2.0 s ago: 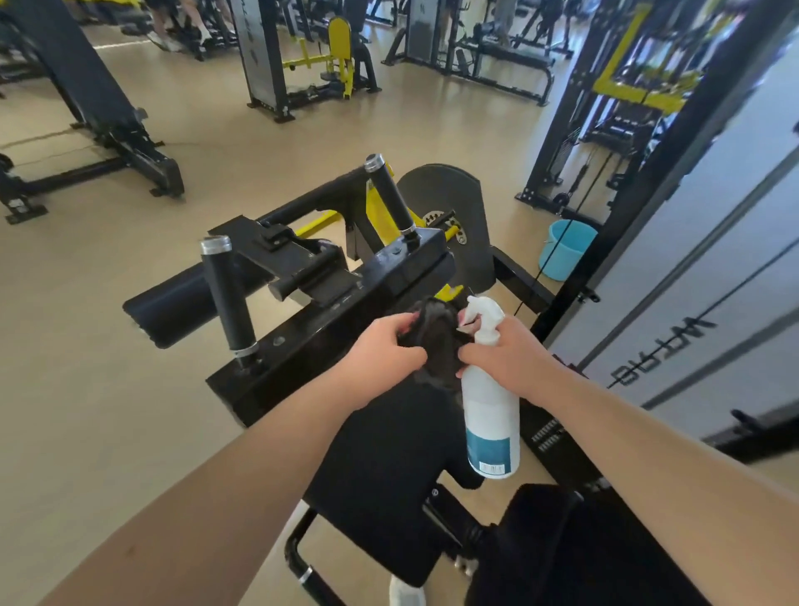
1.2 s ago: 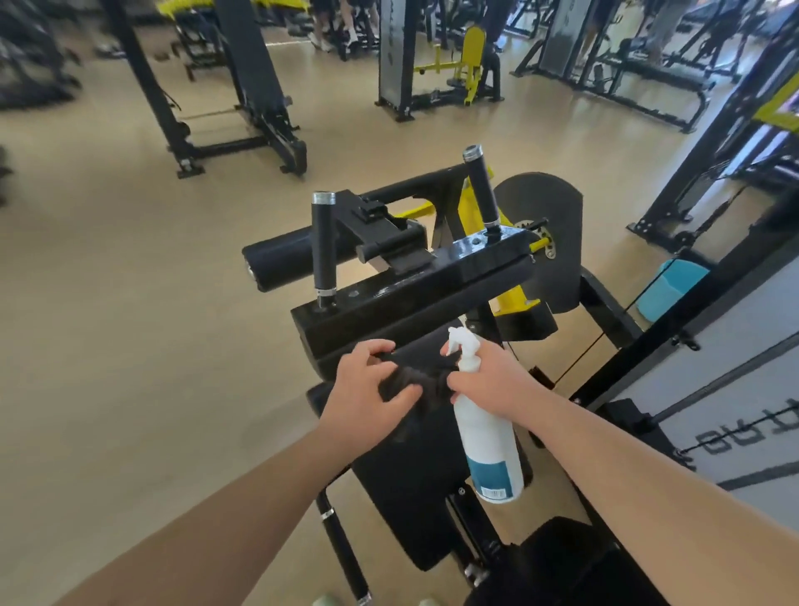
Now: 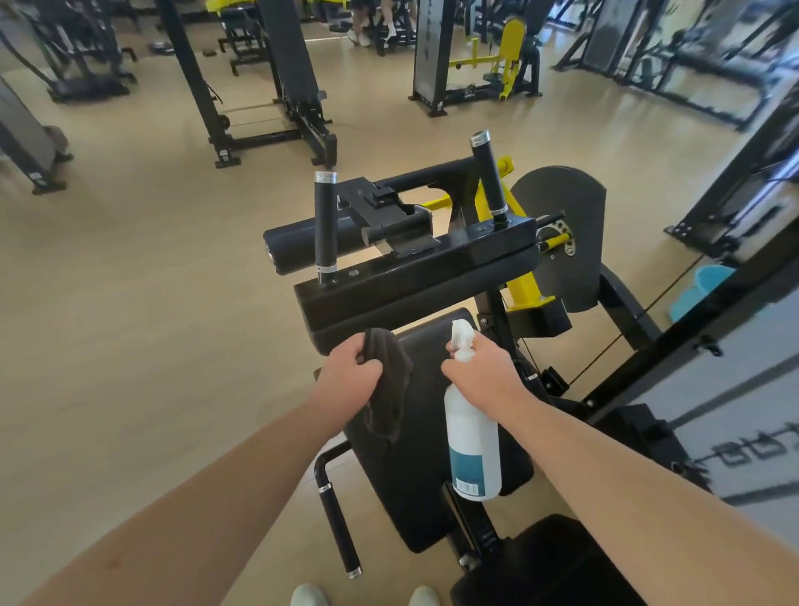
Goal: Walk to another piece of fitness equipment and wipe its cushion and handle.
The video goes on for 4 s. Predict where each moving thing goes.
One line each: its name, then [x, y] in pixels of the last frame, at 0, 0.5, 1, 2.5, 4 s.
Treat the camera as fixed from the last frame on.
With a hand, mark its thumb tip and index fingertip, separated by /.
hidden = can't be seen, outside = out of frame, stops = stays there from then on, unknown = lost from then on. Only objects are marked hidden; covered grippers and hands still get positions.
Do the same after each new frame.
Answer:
white spray bottle with teal label: [471, 427] [519, 397] [544, 372] [437, 422] [439, 427]
dark grey and pink cleaning cloth: [387, 379] [445, 362] [465, 348] [358, 346] [370, 354]
left hand: [372, 361]/[380, 340] [432, 334]/[436, 318] [457, 319]/[457, 307] [345, 312]/[348, 318] [354, 360]/[379, 308]
right hand: [445, 357]/[458, 346] [501, 330]/[513, 329] [541, 303]/[550, 305] [408, 354]/[414, 345] [418, 369]/[420, 358]

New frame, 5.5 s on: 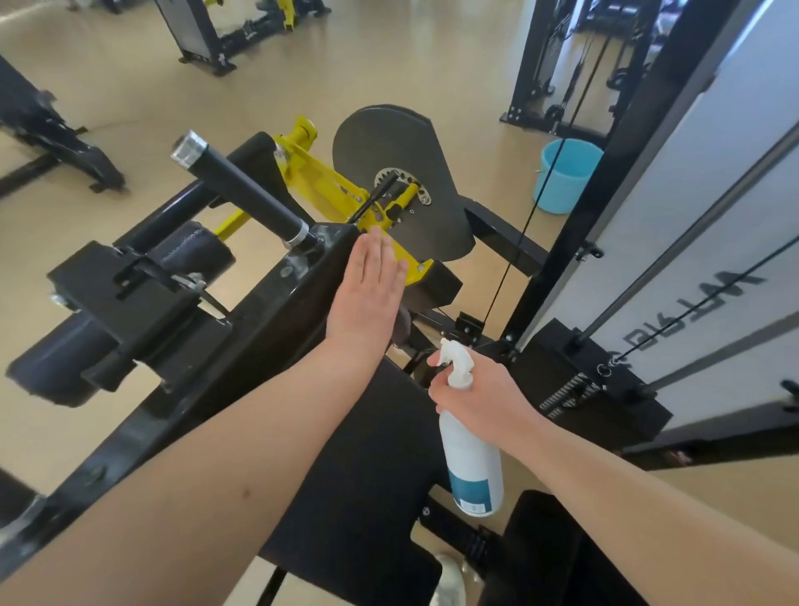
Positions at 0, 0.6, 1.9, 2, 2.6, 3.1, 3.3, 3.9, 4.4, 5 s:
white spray bottle with teal label: [468, 444] [425, 550] outside outside [384, 584] [445, 452] [463, 448] [424, 520] [337, 588] outside
dark grey and pink cleaning cloth: [399, 322] [310, 403] [159, 540] [183, 522] [282, 382] hidden hidden hidden [256, 494] outside
left hand: [389, 297]/[405, 243] [289, 443]/[300, 397] [155, 592]/[153, 538] [168, 574]/[171, 518] [282, 437]/[307, 379] [379, 316]/[403, 261] [391, 302]/[408, 248] [311, 399]/[327, 327] [239, 500]/[247, 448] outside/[115, 595]
right hand: [431, 375]/[440, 370] [373, 462]/[375, 443] outside outside [348, 495]/[343, 472] [408, 386]/[416, 370] [428, 383]/[436, 372] [380, 444]/[380, 423] [284, 511]/[292, 455] outside

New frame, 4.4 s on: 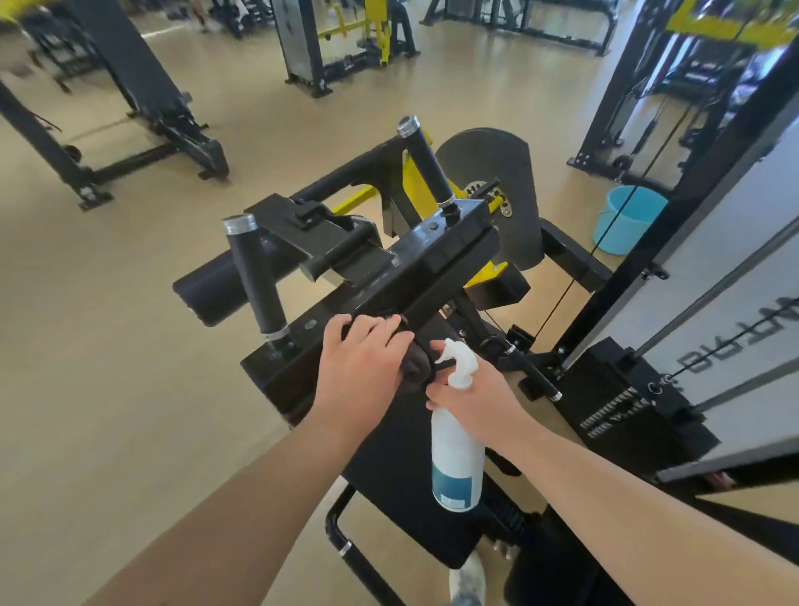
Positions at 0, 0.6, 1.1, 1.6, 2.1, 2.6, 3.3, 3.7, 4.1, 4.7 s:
white spray bottle with teal label: [457, 440] [406, 474] [403, 466] [463, 510] [466, 503] [459, 496] [466, 497] [477, 500] [527, 472] [550, 453]
dark grey and pink cleaning cloth: [413, 359] [360, 404] [351, 413] [371, 435] [326, 490] [334, 441] [317, 455] [339, 422] [430, 332] [406, 361]
left hand: [403, 358]/[410, 327] [358, 407]/[363, 365] [306, 426]/[339, 421] [376, 439]/[369, 416] [322, 497]/[301, 477] [313, 468]/[308, 440] [293, 476]/[289, 443] [334, 432]/[311, 403] [436, 331]/[428, 329] [401, 362]/[395, 351]
right hand: [425, 379]/[429, 347] [373, 403]/[371, 398] [378, 398]/[372, 394] [407, 450]/[387, 426] [410, 454]/[391, 434] [404, 451]/[387, 434] [413, 454]/[395, 425] [427, 459]/[409, 430] [483, 425]/[466, 395] [506, 406]/[496, 379]

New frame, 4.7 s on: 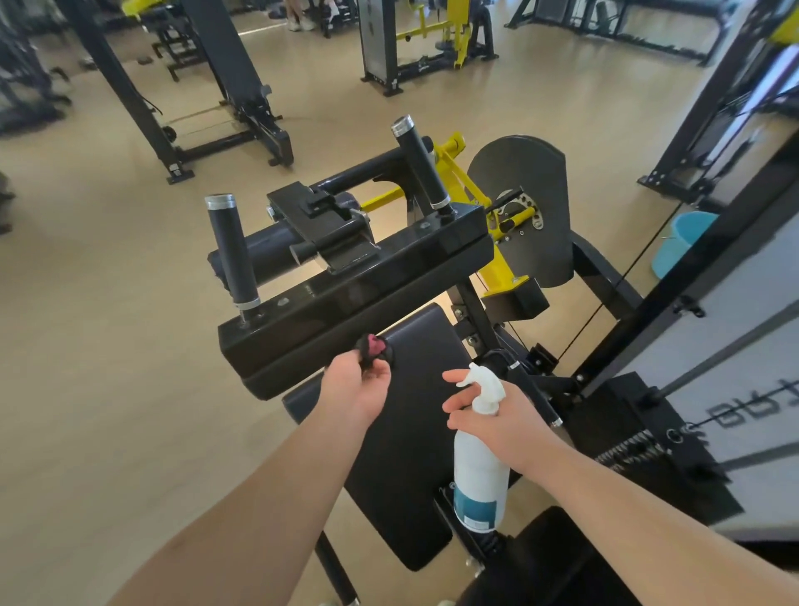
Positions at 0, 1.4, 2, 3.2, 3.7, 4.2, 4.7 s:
white spray bottle with teal label: [481, 462] [541, 428] [552, 423] [532, 424] [443, 489] [340, 539] [176, 512]
dark grey and pink cleaning cloth: [373, 350] [492, 274] [499, 269] [454, 295] [344, 357] [250, 417] [113, 431]
left hand: [367, 350]/[367, 340] [487, 269]/[493, 269] [499, 256]/[493, 259] [462, 299]/[448, 287] [353, 361]/[341, 348] [265, 430]/[235, 396] [93, 425]/[98, 409]
right hand: [450, 408]/[444, 380] [515, 384]/[514, 358] [526, 381]/[527, 354] [503, 378]/[501, 355] [407, 439]/[396, 409] [299, 485]/[281, 473] [136, 466]/[133, 433]

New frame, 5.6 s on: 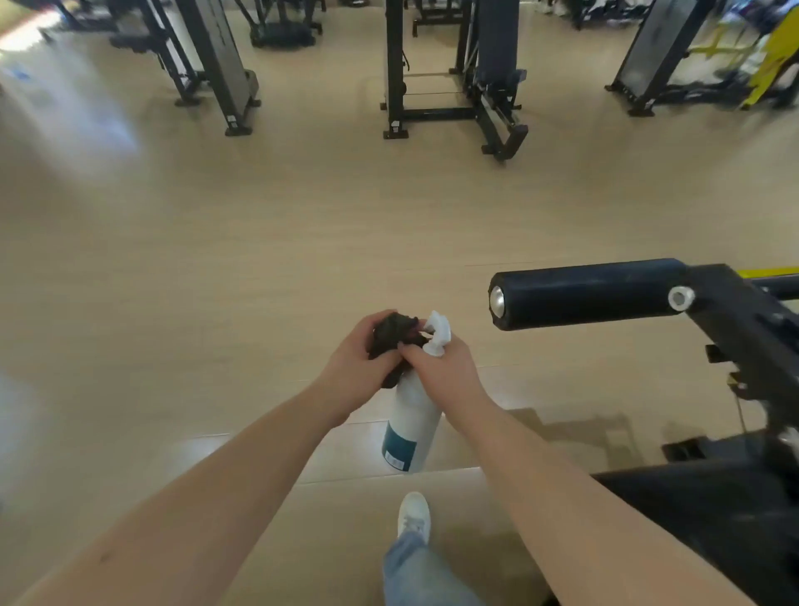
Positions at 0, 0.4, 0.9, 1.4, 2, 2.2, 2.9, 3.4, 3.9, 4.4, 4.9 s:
white spray bottle with teal label: [415, 406] [455, 295] [524, 235] [586, 235] [618, 222] [624, 229] [612, 250] [613, 260] [612, 263] [617, 266] [591, 279]
dark grey and pink cleaning cloth: [393, 340] [428, 258] [498, 215] [571, 211] [625, 203] [622, 205] [626, 191] [612, 205] [625, 202] [606, 206] [619, 205]
left hand: [398, 347]/[399, 312] [430, 245]/[419, 262] [503, 196]/[517, 204] [577, 206]/[576, 201] [638, 193]/[629, 202] [631, 195]/[619, 196] [636, 174]/[650, 197] [615, 204]/[641, 199] [631, 203]/[642, 197] [614, 214]/[631, 207] [631, 214]/[653, 206]
right hand: [402, 346]/[402, 336] [444, 254]/[446, 238] [528, 204]/[534, 196] [601, 214]/[613, 200] [630, 204]/[635, 199] [648, 214]/[663, 209] [642, 234]/[650, 236] [641, 239]/[644, 246] [639, 242]/[643, 247] [654, 246]/[659, 251] [622, 262]/[619, 269]

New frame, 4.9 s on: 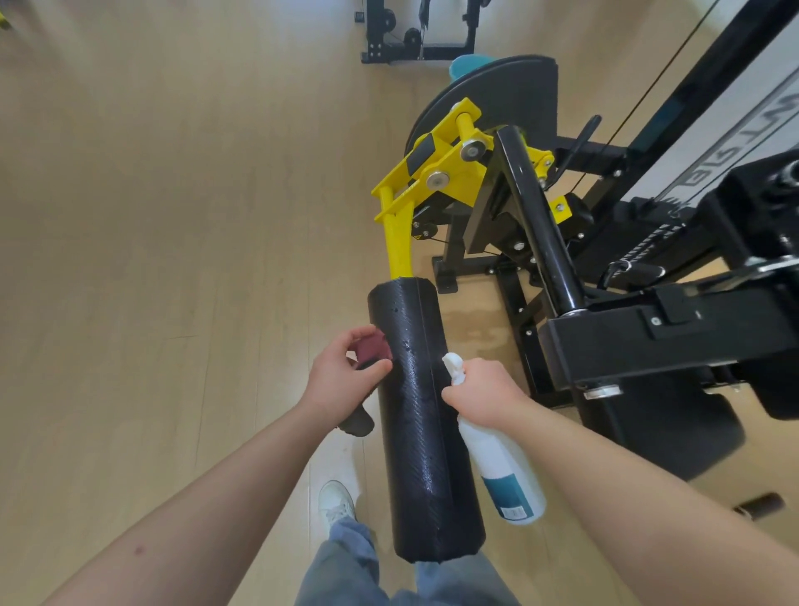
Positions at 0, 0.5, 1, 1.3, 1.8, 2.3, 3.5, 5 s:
white spray bottle with teal label: [494, 450] [524, 502] [508, 557] [521, 593] outside outside [547, 577] [493, 464]
dark grey and pink cleaning cloth: [366, 372] [392, 378] [395, 398] [407, 417] [472, 466] [449, 507] [450, 498] [418, 312]
left hand: [388, 362]/[382, 328] [396, 354]/[413, 332] [404, 369]/[425, 355] [418, 387]/[440, 373] [439, 459]/[483, 430] [440, 524]/[457, 499] [470, 513]/[477, 494] [433, 287]/[431, 265]
right hand: [452, 388]/[462, 394] [466, 443]/[476, 439] [461, 481]/[471, 475] [469, 516]/[481, 502] [508, 549]/[519, 530] [514, 572]/[524, 571] [501, 503]/[510, 501] [456, 412]/[464, 407]

